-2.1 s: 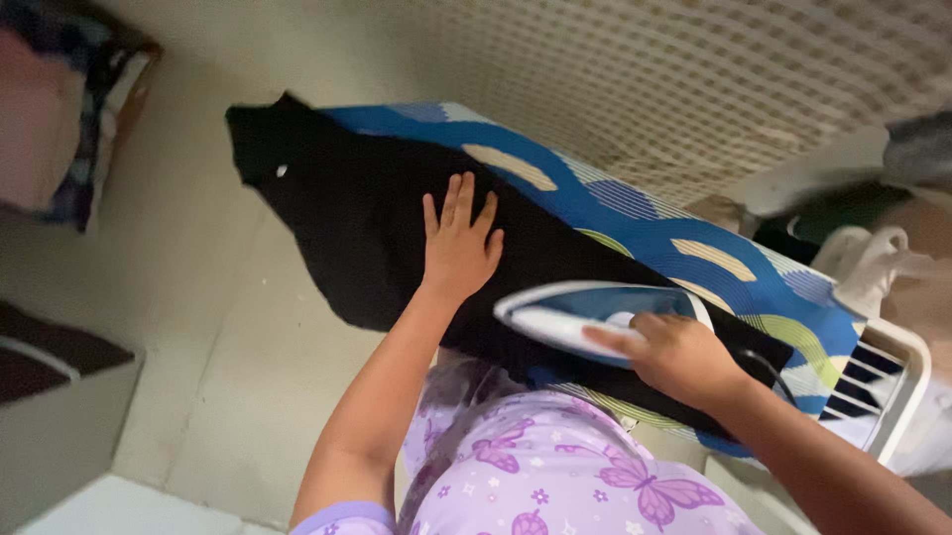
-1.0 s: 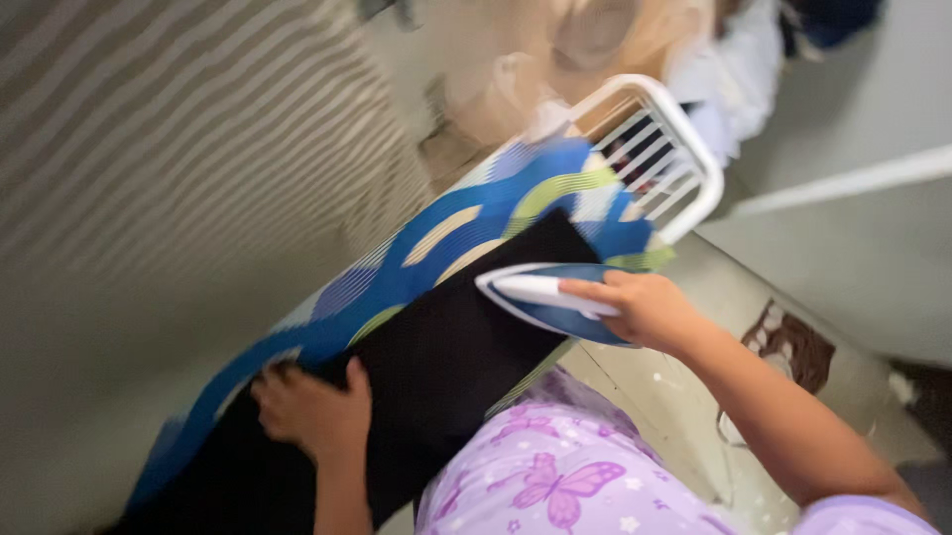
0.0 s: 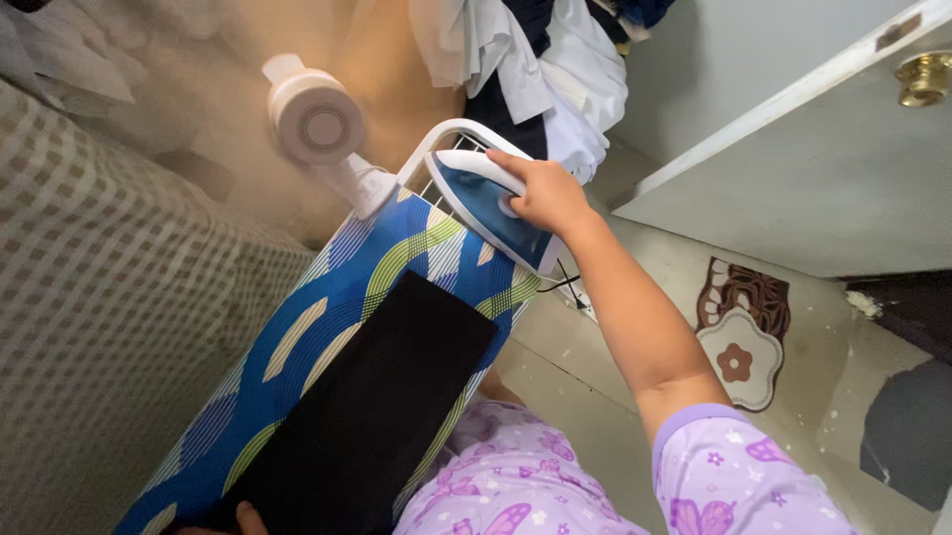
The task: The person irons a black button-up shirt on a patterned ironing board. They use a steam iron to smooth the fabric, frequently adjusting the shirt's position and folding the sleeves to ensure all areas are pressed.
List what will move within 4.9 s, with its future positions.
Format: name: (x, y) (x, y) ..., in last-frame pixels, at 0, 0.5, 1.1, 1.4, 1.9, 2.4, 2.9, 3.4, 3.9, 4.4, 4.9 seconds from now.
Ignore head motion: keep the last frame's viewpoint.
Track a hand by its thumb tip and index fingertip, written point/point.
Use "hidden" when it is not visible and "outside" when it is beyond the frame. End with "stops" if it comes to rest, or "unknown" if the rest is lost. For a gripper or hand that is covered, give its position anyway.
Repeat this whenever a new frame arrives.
black button-up shirt: (354, 443) (371, 413) (370, 365) (370, 365) (370, 365) (403, 411) (378, 405) (377, 445) outside (223, 520) outside
blue and white steam iron: (494, 205) (500, 193) (494, 187) (495, 184) (510, 183) (540, 169) stops
left hand: (255, 499)/(195, 514) (483, 331)/(463, 284) (518, 239)/(504, 182) (521, 240)/(504, 178) (492, 258)/(488, 215) (410, 334)/(400, 292) (377, 435)/(347, 403) (365, 487)/(357, 478) (197, 513)/(162, 514) (259, 507)/(231, 493) (111, 439)/(49, 421)
right hand: (510, 201)/(488, 153) (509, 196)/(492, 150) (515, 184)/(499, 146) (513, 181)/(497, 143) (491, 247)/(476, 230) (423, 392)/(380, 379) (401, 382)/(386, 381) (394, 386)/(385, 385) (266, 477)/(225, 464) (79, 385)/(10, 386) (230, 448)/(233, 393)

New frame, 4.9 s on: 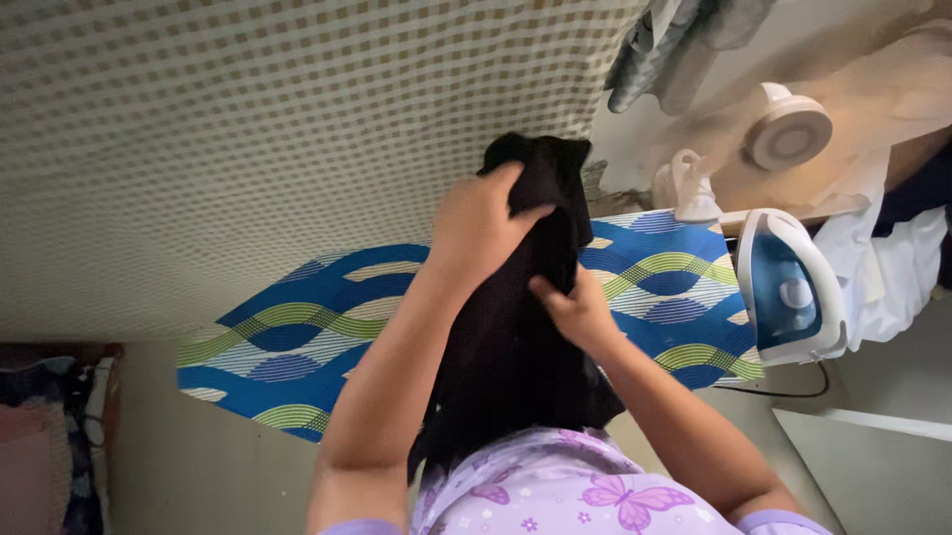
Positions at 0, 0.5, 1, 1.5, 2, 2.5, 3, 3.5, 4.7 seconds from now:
black button-up shirt: (513, 334) (529, 330) (531, 337) (486, 329) (472, 336) (484, 338) (526, 338) (525, 341) (526, 350)
left hand: (551, 210)/(515, 175) (438, 313)/(412, 296) (418, 313)/(408, 312) (426, 351)/(384, 325) (343, 328)/(301, 332) (433, 346)/(405, 313) (405, 326)/(367, 322) (345, 341)/(336, 342) (350, 310)/(346, 331)
right hand: (532, 281)/(556, 251) (584, 290)/(596, 270) (609, 331)/(610, 324) (611, 343)/(630, 302) (633, 343)/(629, 327) (596, 358)/(589, 332) (683, 340)/(686, 324) (694, 317)/(679, 314) (745, 301)/(696, 308)

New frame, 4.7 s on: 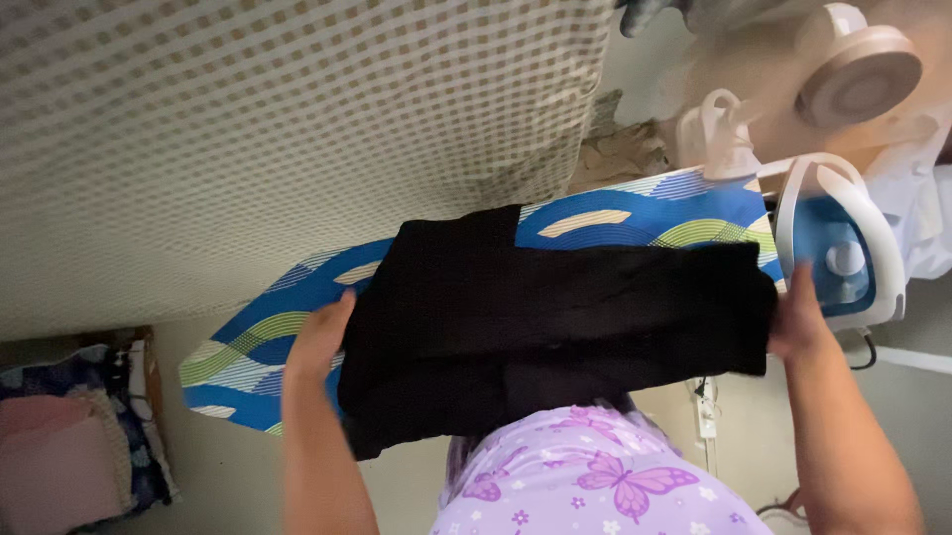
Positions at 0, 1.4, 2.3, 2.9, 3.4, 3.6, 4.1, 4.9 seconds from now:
black button-up shirt: (543, 327) (541, 312) (529, 314) (524, 307) (528, 320) (537, 319) (525, 324) (506, 322)
left hand: (356, 295)/(355, 313) (368, 204)/(363, 195) (439, 343)/(400, 331) (422, 417)/(420, 405) (434, 438)/(437, 427) (462, 427)/(456, 417) (379, 349)/(360, 334) (343, 329)/(319, 324)
right hand: (783, 262)/(726, 269) (725, 256)/(713, 259) (730, 300)/(730, 302) (727, 319)/(750, 298) (655, 378)/(652, 372) (624, 373)/(631, 367) (556, 301)/(557, 266) (499, 247)/(510, 231)

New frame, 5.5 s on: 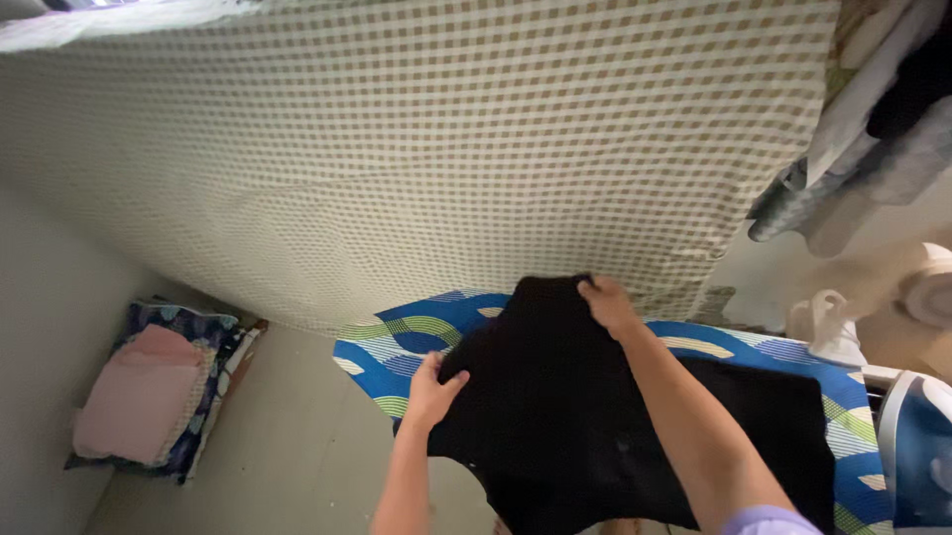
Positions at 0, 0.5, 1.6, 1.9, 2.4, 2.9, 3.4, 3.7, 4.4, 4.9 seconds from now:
black button-up shirt: (595, 424) (594, 421) (622, 417) (620, 426) (607, 437) (615, 429) (614, 397) (586, 397) (589, 398) (582, 413)
left hand: (466, 376)/(450, 365) (447, 372)/(443, 369) (432, 344)/(424, 345) (444, 363)/(424, 366) (451, 367)/(437, 339) (519, 299)/(507, 298) (506, 267)/(490, 247) (547, 431)/(543, 394) (447, 451)/(391, 437) (482, 460)/(476, 450)
right hand: (581, 286)/(582, 280) (606, 286)/(605, 277) (700, 358)/(708, 346) (797, 437)/(841, 435) (811, 503)/(833, 502) (812, 395)/(829, 404) (788, 399)/(835, 388) (712, 462)/(734, 432) (750, 508)/(822, 503) (811, 517)/(820, 506)

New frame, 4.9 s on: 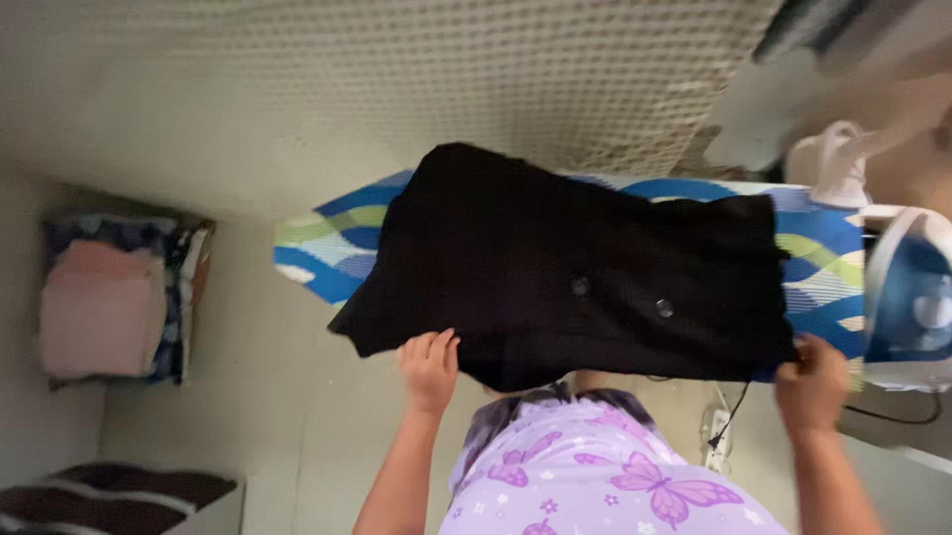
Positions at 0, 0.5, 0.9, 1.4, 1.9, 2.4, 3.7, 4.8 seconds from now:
black button-up shirt: (558, 282) (594, 284) (596, 278) (590, 277) (546, 297) (499, 287) (517, 265) (517, 264)
left hand: (457, 339)/(450, 331) (457, 333)/(453, 328) (491, 337)/(476, 305) (505, 355)/(503, 325) (375, 298)/(363, 290) (362, 315)/(350, 311) (314, 267)/(304, 275) (416, 276)/(376, 242)
right hand: (779, 352)/(790, 342) (833, 361)/(841, 358) (699, 361)/(716, 315) (690, 355)/(686, 319) (456, 239)/(437, 235) (394, 183)/(395, 184) (435, 316)/(418, 293) (446, 148)/(453, 150)

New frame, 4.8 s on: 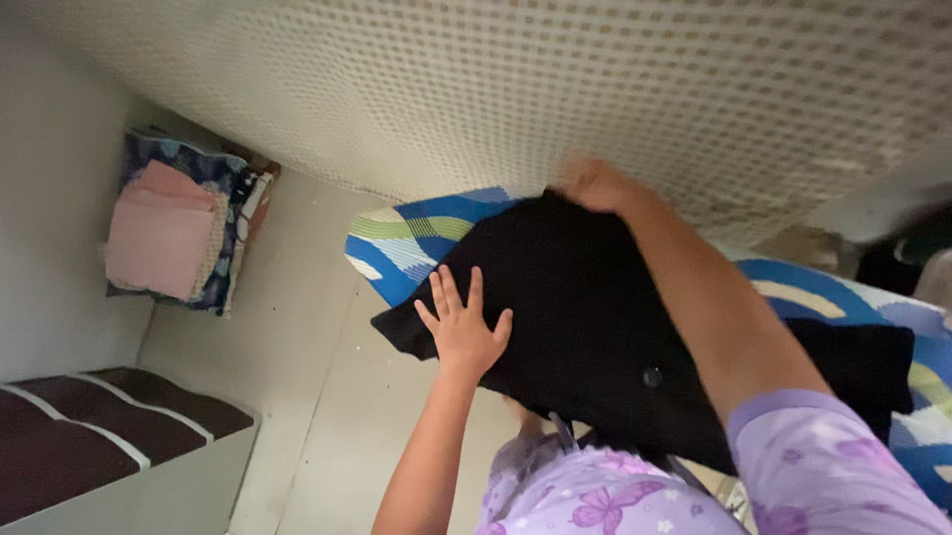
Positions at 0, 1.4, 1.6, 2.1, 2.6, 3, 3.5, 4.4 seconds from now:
black button-up shirt: (617, 327) (636, 339) (630, 351) (609, 343) (614, 352) (624, 323) stops
blue and white steam iron: outside outside outside outside outside outside outside (828, 418)
left hand: (509, 313)/(477, 268) (685, 301)/(693, 250) (716, 295)/(708, 272) (703, 263)/(690, 264) (691, 276)/(684, 271) (856, 480)/(927, 454) (913, 502)/outside (695, 377)/(700, 326)
right hand: (564, 183)/(569, 185) (859, 349)/(871, 339) (893, 403)/(948, 404) (915, 414)/(916, 416) (874, 422)/(915, 414) outside outside (886, 483)/(898, 419)

